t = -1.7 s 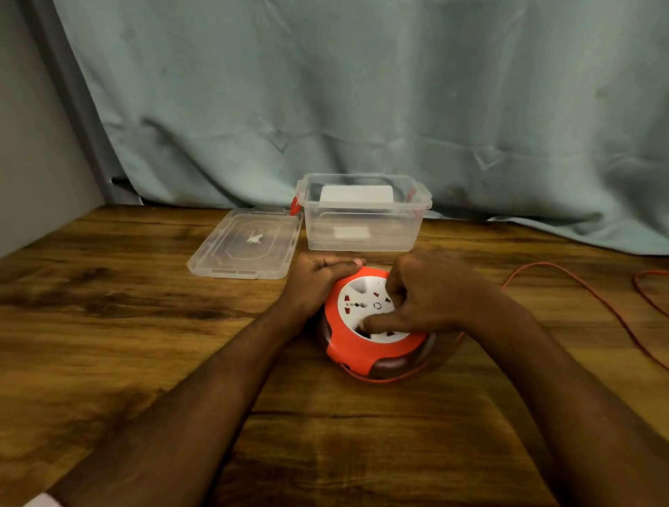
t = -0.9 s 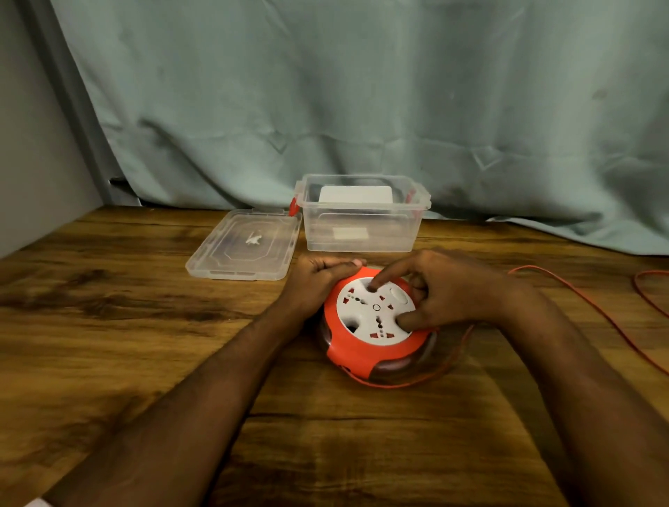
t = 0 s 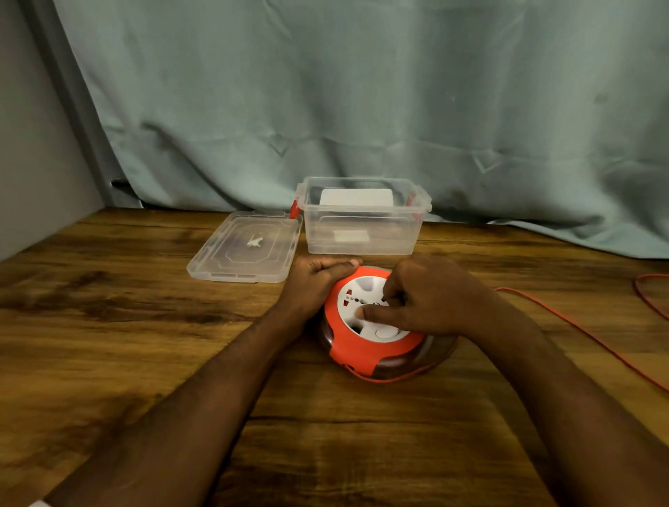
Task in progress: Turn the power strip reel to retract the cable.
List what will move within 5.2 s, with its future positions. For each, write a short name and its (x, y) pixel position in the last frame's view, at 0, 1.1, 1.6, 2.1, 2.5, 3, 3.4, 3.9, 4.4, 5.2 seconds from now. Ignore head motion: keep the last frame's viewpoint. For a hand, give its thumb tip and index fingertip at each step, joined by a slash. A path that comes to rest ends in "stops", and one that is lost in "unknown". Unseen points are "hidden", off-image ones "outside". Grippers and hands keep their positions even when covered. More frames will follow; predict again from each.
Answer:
right hand: (358, 310)/(404, 312) (371, 330)/(398, 302) (395, 304)/(371, 280) (391, 333)/(372, 286) (380, 336)/(391, 298) (358, 319)/(404, 313) (399, 316)/(364, 286) (392, 326)/(365, 286) (377, 339)/(390, 305) (397, 322)/(365, 288)

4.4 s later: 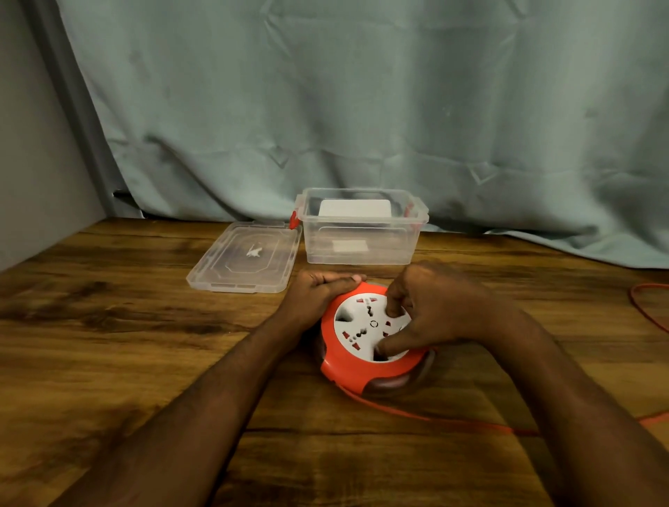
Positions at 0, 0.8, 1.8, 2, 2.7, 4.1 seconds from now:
right hand: (375, 350)/(388, 316) (395, 333)/(363, 299) (352, 327)/(385, 323) (394, 322)/(367, 297) (382, 346)/(374, 301) (389, 335)/(362, 298)

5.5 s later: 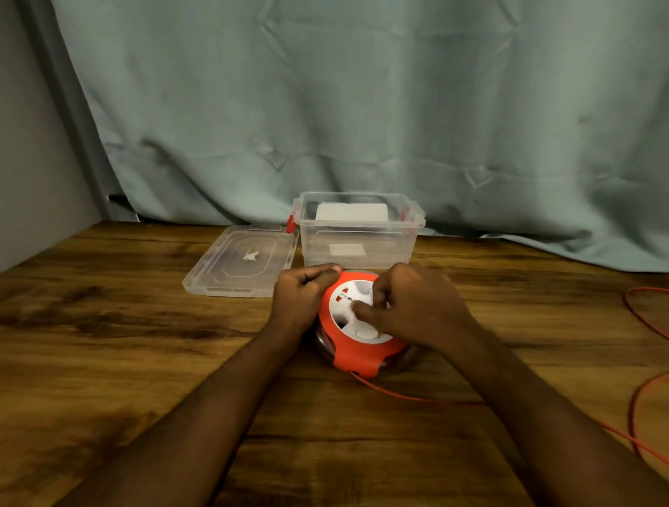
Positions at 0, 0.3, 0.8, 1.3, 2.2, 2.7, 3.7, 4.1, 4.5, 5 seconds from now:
orange and white extension cord reel: (366, 322) (370, 327) (369, 332) (368, 333) (371, 347) (368, 349) (367, 317) (368, 317) (376, 320) (378, 324)
left hand: (333, 271)/(339, 269) (339, 274)/(347, 272) (343, 276)/(350, 274) (342, 277)/(348, 275) (355, 286)/(363, 287) (355, 286)/(360, 289) (329, 269)/(332, 267) (332, 266)/(334, 265) (339, 267)/(340, 261) (343, 269)/(344, 263)
right hand: (349, 309)/(378, 311) (386, 332)/(359, 290) (378, 346)/(379, 304) (350, 340)/(398, 323) (388, 349)/(359, 306) (383, 358)/(364, 312) (342, 311)/(390, 303) (351, 317)/(357, 276) (344, 311)/(371, 278) (352, 287)/(398, 293)

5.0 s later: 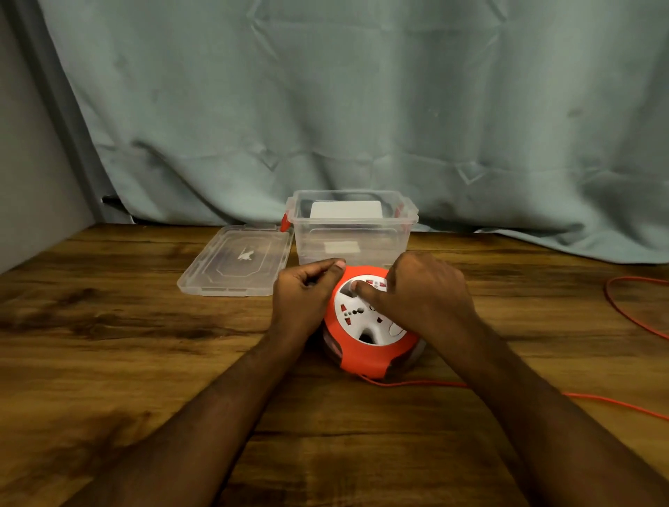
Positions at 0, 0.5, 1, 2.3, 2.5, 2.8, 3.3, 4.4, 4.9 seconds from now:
right hand: (345, 284)/(391, 289) (348, 319)/(340, 278) (331, 302)/(359, 275) (335, 313)/(354, 273) (334, 307)/(360, 274) (375, 316)/(347, 296) (364, 333)/(332, 290) (386, 327)/(342, 317) (385, 325)/(339, 312)

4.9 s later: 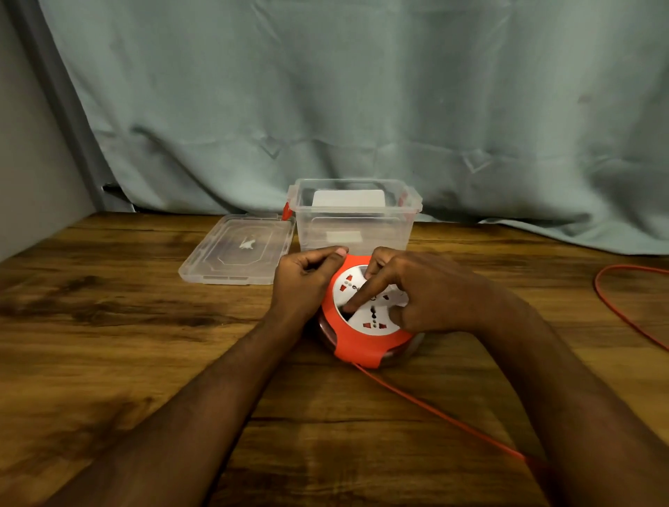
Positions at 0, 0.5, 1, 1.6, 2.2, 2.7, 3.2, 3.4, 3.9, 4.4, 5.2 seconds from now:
right hand: (387, 314)/(342, 300) (346, 317)/(354, 271) (365, 295)/(360, 270) (385, 319)/(338, 300) (349, 318)/(354, 275) (380, 307)/(362, 272) (387, 332)/(372, 283) (378, 332)/(379, 288) (357, 322)/(374, 282) (336, 311)/(377, 274) (348, 276)/(377, 275)

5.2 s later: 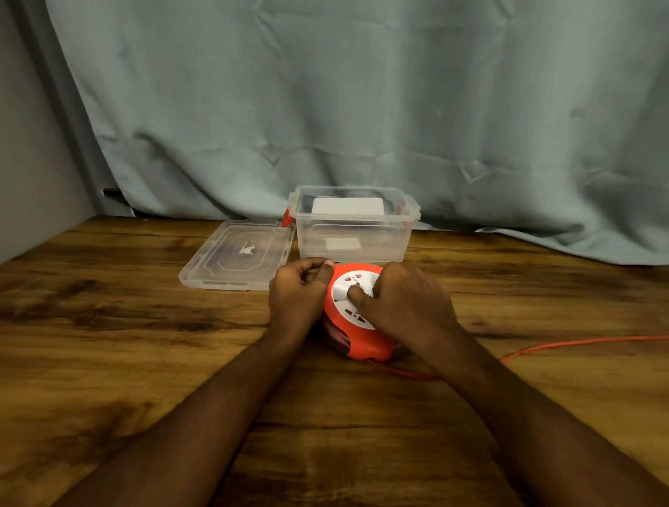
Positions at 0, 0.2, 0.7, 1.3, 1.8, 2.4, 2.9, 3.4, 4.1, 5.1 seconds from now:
orange and white extension cord reel: (370, 310) (364, 309) (361, 310) (363, 313) (368, 325) (355, 336) (350, 341) (359, 321) stops
left hand: (327, 260)/(330, 259) (327, 257)/(328, 254) (323, 259)/(324, 256) (326, 259)/(329, 257) (339, 268)/(347, 267) (348, 275)/(351, 280) (348, 282)/(347, 288) (330, 268)/(332, 268) (323, 267)/(326, 264) (330, 269)/(334, 271)
right hand: (347, 284)/(376, 282) (364, 299)/(366, 280) (365, 324)/(375, 282) (336, 314)/(383, 304) (371, 320)/(358, 283) (363, 350)/(354, 300) (351, 359)/(364, 322) (350, 334)/(387, 304) (356, 305)/(375, 302) (354, 334)/(388, 310)

